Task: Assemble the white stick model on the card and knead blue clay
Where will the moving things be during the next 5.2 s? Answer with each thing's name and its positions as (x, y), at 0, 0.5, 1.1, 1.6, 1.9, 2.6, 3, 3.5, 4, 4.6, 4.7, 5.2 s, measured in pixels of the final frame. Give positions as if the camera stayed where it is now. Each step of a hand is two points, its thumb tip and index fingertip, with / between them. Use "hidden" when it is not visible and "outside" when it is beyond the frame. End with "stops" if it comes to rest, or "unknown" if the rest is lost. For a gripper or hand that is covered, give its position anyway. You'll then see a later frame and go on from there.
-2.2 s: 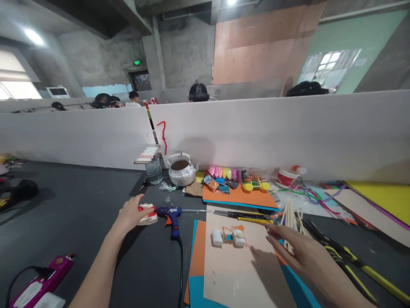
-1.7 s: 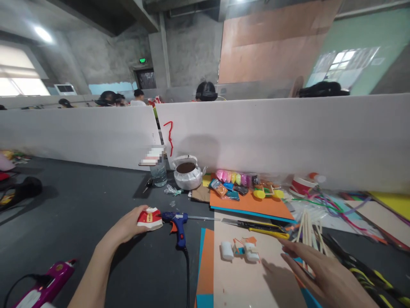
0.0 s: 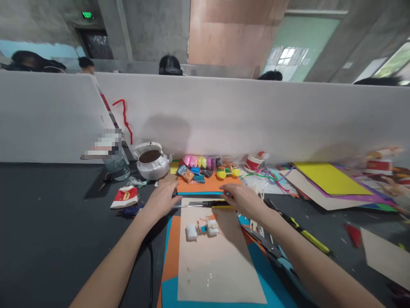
small bag of brown clay: (186, 174) (186, 174) (184, 176) (192, 184) (194, 184) (199, 190) (198, 190) (198, 191) (197, 189) (191, 183) (192, 182) (194, 189)
left hand: (180, 195)/(181, 184) (186, 196)/(186, 190) (182, 185)/(180, 175) (187, 174)/(187, 183) (187, 175)/(189, 183) (195, 194)/(195, 187) (194, 187)/(187, 190) (198, 193)/(193, 195) (196, 192)/(196, 194) (192, 193)/(191, 200) (191, 191)/(191, 200) (187, 189)/(185, 196)
right hand: (224, 194)/(221, 191) (214, 174)/(214, 169) (188, 174)/(191, 174) (195, 188)/(191, 177) (198, 189)/(195, 178) (202, 191)/(197, 180) (204, 191)/(197, 181) (205, 194)/(197, 182) (193, 186)/(200, 196) (195, 189)/(198, 199) (195, 189)/(199, 199) (201, 195)/(206, 202)

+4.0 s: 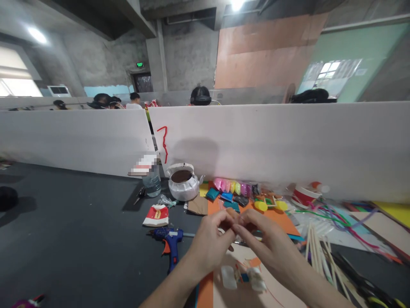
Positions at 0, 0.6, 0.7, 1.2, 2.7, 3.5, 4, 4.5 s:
small bag of brown clay: (238, 224) (231, 216) (232, 215) (235, 224) (253, 260) (257, 265) (254, 257) (238, 247)
left hand: (238, 229)/(237, 232) (233, 229)/(232, 238) (232, 227)/(231, 238) (226, 222)/(224, 231) (250, 242)/(245, 246) (251, 243)/(243, 250) (239, 233)/(234, 241) (234, 226)/(231, 233)
right hand: (235, 222)/(242, 235) (237, 226)/(242, 239) (236, 225)/(242, 239) (244, 234)/(251, 245) (255, 237)/(256, 248) (263, 241)/(262, 251) (257, 235)/(257, 245) (235, 223)/(237, 234)

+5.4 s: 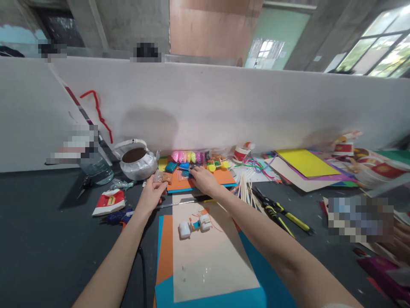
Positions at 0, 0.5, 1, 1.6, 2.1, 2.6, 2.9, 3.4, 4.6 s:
small bag of blue clay: (184, 168) (186, 166) (189, 159) hidden outside (231, 302) (228, 292) (228, 292) outside
stick model with yellow clay wheels: (218, 163) (218, 163) (218, 163) (218, 163) (218, 163) (218, 165) (217, 169) (216, 169) (219, 174)
left hand: (167, 182)/(156, 173) (170, 179)/(166, 175) (170, 178)/(168, 174) (212, 242)/(225, 222) (205, 274)/(215, 253) (196, 271)/(205, 256) (197, 274)/(203, 255) (197, 272)/(205, 256) (231, 293)/(217, 299)
right hand: (189, 179)/(190, 175) (189, 172)/(190, 168) (192, 162)/(194, 163) (236, 244)/(239, 253) (233, 242)/(233, 251) (222, 164)/(224, 162) (224, 170)/(225, 167) (222, 170)/(223, 167) (233, 295)/(238, 305)

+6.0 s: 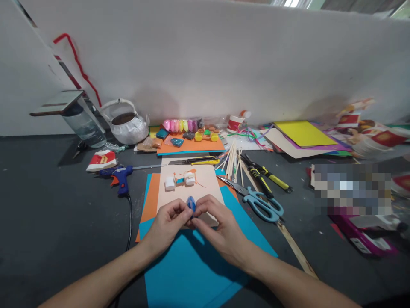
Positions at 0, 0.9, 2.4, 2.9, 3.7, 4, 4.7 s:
small bag of blue clay: (192, 205) (192, 207) (191, 204) (191, 207) (195, 212) (196, 212) (194, 220)
left hand: (196, 208)/(189, 218) (194, 214)/(190, 223) (192, 219)/(188, 227) (192, 221)/(188, 233) (187, 215)/(178, 226) (187, 215)/(183, 224) (187, 210)/(192, 216)
right hand: (193, 218)/(195, 221) (196, 214)/(199, 222) (197, 215)/(199, 222) (196, 220)/(203, 229) (204, 217)/(212, 227) stops

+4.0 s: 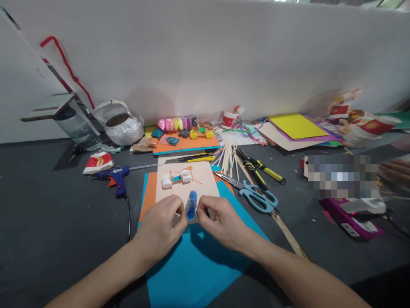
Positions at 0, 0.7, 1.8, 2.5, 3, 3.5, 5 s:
small bag of blue clay: (192, 207) (190, 214) (191, 221) (191, 204) (190, 199) (193, 200) (195, 201)
left hand: (184, 210)/(180, 219) (184, 206)/(189, 211) (187, 210)/(192, 206) (187, 207)/(188, 212) (180, 199)/(183, 200) (184, 202)/(185, 197) (185, 209)/(188, 196)
right hand: (201, 211)/(208, 219) (200, 210)/(205, 220) (196, 207)/(199, 214) (196, 201)/(202, 213) (192, 209)/(194, 180) (197, 205)/(191, 191) (198, 204)/(195, 197)

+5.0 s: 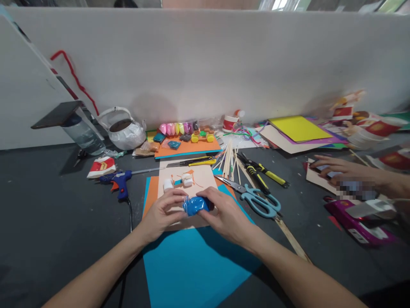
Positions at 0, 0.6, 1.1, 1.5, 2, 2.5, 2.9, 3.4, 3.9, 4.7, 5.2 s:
left hand: (186, 213)/(189, 200) (188, 213)/(189, 205) (186, 212)/(187, 204) (188, 213)/(190, 207) (183, 209)/(183, 208) (189, 215)/(188, 206) (189, 214)/(190, 205) (184, 210)/(184, 208) (190, 215)/(191, 206) (192, 217)/(190, 208) (185, 215)/(181, 212)
right hand: (198, 208)/(196, 201) (195, 216)/(192, 208) (197, 217)/(190, 209) (195, 217)/(188, 211) (197, 219)/(188, 210) (195, 215)/(187, 204) (193, 217)/(185, 206) (195, 216)/(185, 208) (194, 219)/(183, 206) (193, 219)/(184, 206) (201, 209)/(192, 196)

